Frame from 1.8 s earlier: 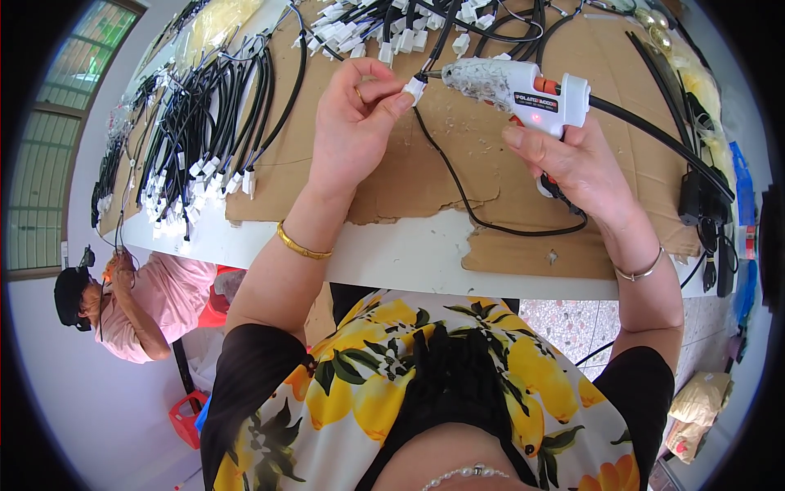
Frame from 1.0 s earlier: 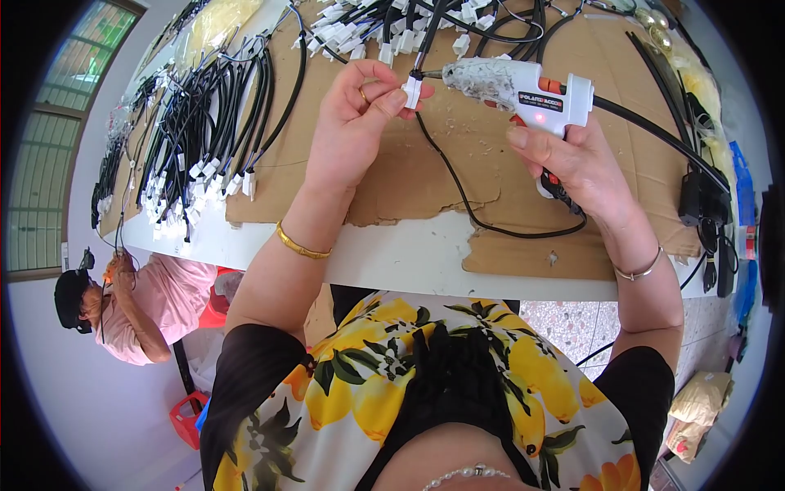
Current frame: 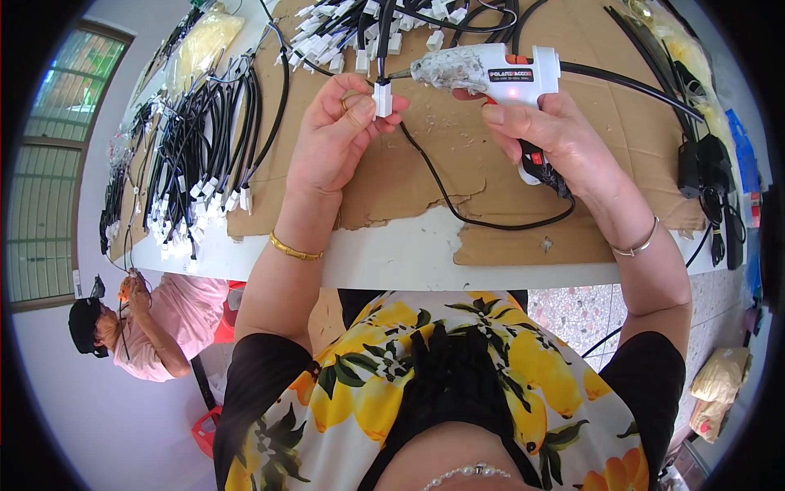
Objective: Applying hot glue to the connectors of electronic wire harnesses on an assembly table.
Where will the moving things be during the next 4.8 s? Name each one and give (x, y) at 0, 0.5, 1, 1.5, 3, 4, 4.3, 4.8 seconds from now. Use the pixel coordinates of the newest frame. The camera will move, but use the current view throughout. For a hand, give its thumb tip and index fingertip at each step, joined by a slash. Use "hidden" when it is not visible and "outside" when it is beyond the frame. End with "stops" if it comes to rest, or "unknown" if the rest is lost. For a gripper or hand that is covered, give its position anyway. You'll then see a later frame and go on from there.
black wire harness with white connectors: (385, 32) (384, 35) (387, 38) (391, 38) hidden (294, 121) stops
left hand: (367, 100)/(369, 87) (369, 104)/(370, 90) (370, 104)/(369, 93) (371, 103)/(368, 93) (119, 36)/(99, 56) (276, 198)/(255, 193) (250, 205)/(235, 206) (250, 180)/(253, 168)
right hand: (487, 111)/(465, 105) (494, 110)/(467, 99) (497, 117)/(476, 119) (489, 124)/(473, 116) (517, 92)/(467, 81) (510, 99)/(462, 87) stops

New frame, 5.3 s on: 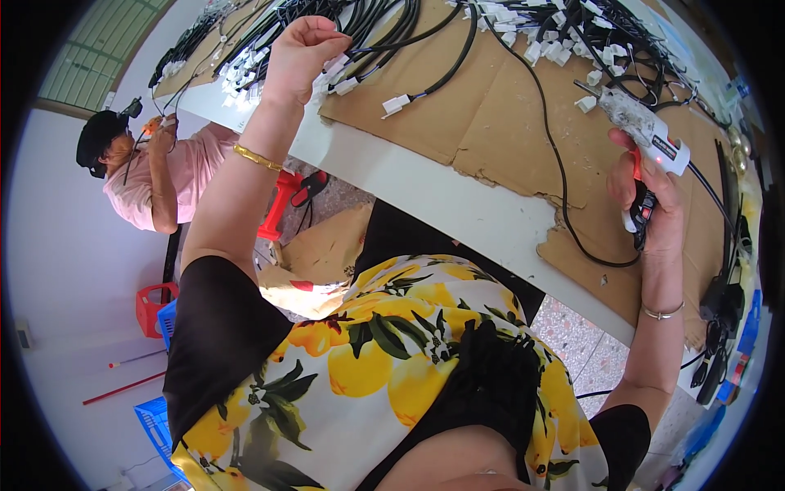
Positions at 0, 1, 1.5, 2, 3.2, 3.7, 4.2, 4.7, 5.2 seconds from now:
white hot glue gun: (646, 135) (641, 133) (640, 135) (637, 135) (642, 138) (634, 135) stops
black wire harness with white connectors: (460, 59) (460, 59) (460, 59) (460, 59) (460, 59) (460, 59) (460, 59) (437, 74) (430, 63)
black wire harness with white connectors: (408, 41) (415, 43) (419, 45) (419, 45) (396, 80) (414, 59) hidden hidden hidden
left hand: (340, 38)/(334, 26) (339, 2)/outside (324, 35)/(317, 20) (319, 106)/(314, 95) (334, 144)/(319, 139) (342, 100)/(324, 98) (444, 53)/(440, 45) (413, 17)/(422, 12) (422, 15)/(424, 5)
right hand: (646, 159)/(612, 130) (642, 156)/(607, 133) (639, 157)/(606, 134) (638, 159)/(605, 135) (641, 159)/(610, 134) (635, 160)/(603, 135) (632, 162)/(602, 142) (624, 160)/(594, 143) (628, 157)/(597, 139)

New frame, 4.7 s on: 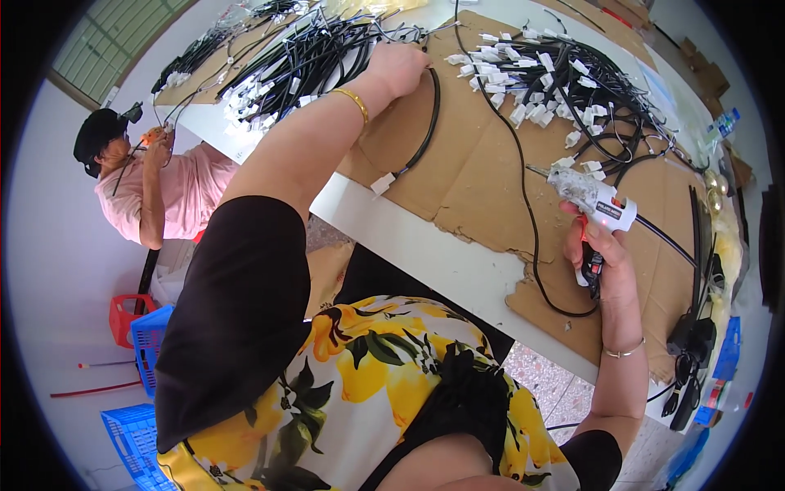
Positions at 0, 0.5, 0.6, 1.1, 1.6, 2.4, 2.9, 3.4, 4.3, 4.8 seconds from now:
white hot glue gun: (596, 203) (600, 199) (600, 199) (598, 198) (619, 191) (666, 195) (665, 197) (659, 195) (641, 198) (609, 214)
black wire harness with white connectors: (430, 129) (425, 123) (426, 126) (414, 108) stops
left hand: (415, 70)/(424, 65) (425, 75)/(428, 64) (430, 109)/(431, 94) (397, 84)/(404, 78) (472, 41)/(468, 50) (582, 172)/(577, 162) (586, 74)/(592, 82) (565, 30)/(564, 28) (533, 161)/(543, 137) (533, 169)/(540, 134)
right hand: (591, 223)/(567, 205) (595, 220)/(570, 201) (598, 221)/(572, 200) (593, 215)/(569, 199) (615, 204)/(589, 184) (665, 205)/(641, 181) (663, 199)/(644, 178) (655, 191)/(639, 173) (637, 207)/(615, 180) (593, 233)/(587, 207)

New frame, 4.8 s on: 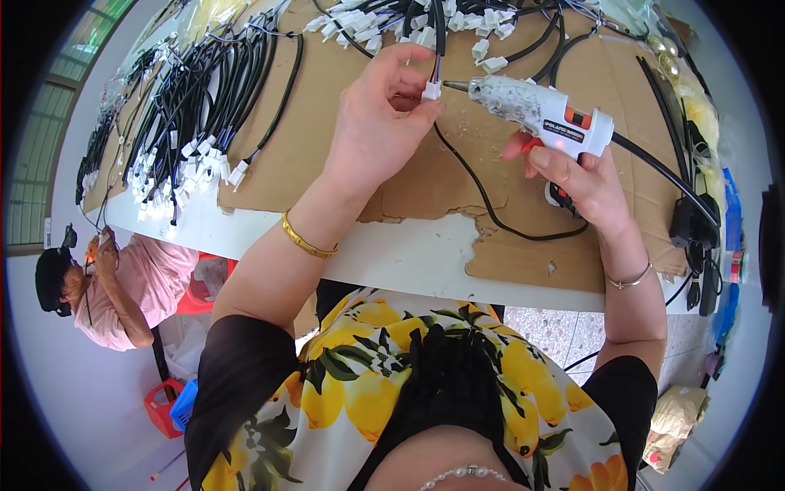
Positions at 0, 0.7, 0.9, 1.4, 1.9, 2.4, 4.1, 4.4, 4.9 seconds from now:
black wire harness with white connectors: (440, 31) (460, 38) (464, 38) (472, 41) (469, 40) (471, 43) stops
right hand: (537, 151)/(519, 120) (533, 153)/(522, 147) (525, 157)/(523, 152) (533, 155)/(532, 144) (537, 145)/(528, 144) (527, 156)/(524, 148) (531, 149)/(526, 142) (530, 154)/(525, 146) (522, 158)/(526, 147)

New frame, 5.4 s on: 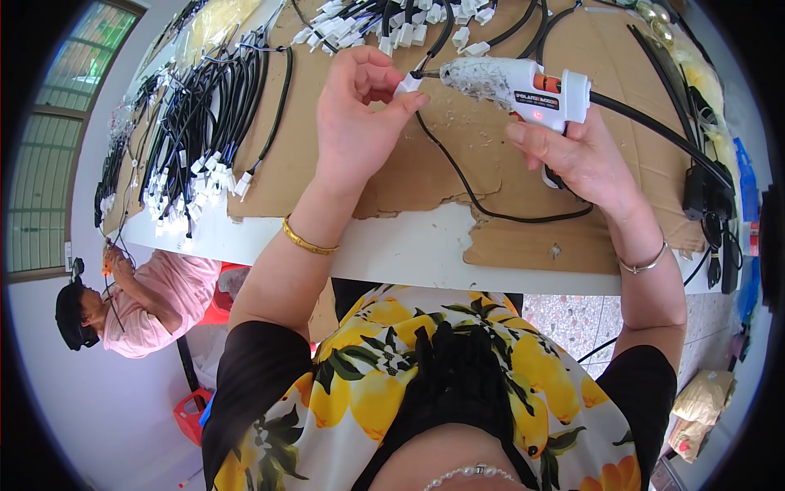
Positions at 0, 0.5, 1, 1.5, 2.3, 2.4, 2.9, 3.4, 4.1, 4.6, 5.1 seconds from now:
black wire harness with white connectors: (445, 32) (454, 31) (458, 31) (464, 32) (461, 29) (462, 30) (460, 30) (461, 31) (460, 32) (460, 34) (448, 27)
left hand: (419, 95)/(388, 64) (413, 88)/(397, 67) (413, 88)/(395, 65) (419, 96)/(395, 69) (406, 89)/(404, 71) (406, 89)/(405, 71) (399, 88)/(403, 69) (399, 89)/(403, 69) (394, 87)/(398, 67) (395, 88)/(398, 68) (399, 86)/(384, 67)
right hand: (508, 133)/(516, 127) (515, 128)/(517, 121) (514, 134)/(516, 125) (516, 130)/(519, 123) (517, 129)/(521, 125) (516, 130)/(522, 125) (529, 125)/(522, 119) (520, 130)/(522, 121) (519, 127)/(521, 124) (514, 125)/(512, 116) (521, 123)/(524, 118)

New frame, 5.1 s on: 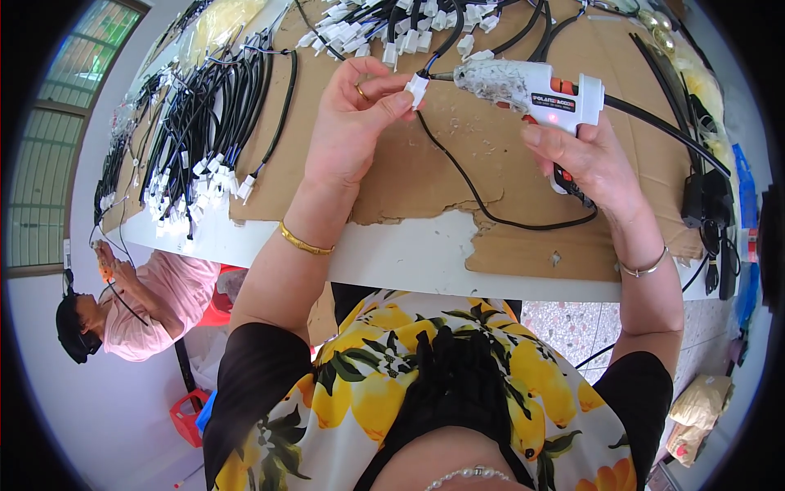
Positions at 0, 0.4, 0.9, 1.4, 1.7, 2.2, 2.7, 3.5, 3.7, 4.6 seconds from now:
left hand: (404, 93)/(389, 73) (414, 99)/(394, 74) (415, 99)/(394, 72) (419, 104)/(400, 73) (412, 102)/(392, 69) (408, 102)/(398, 68) (413, 106)/(409, 78) (414, 100)/(397, 72) (416, 98)/(391, 69) (398, 90)/(405, 72)

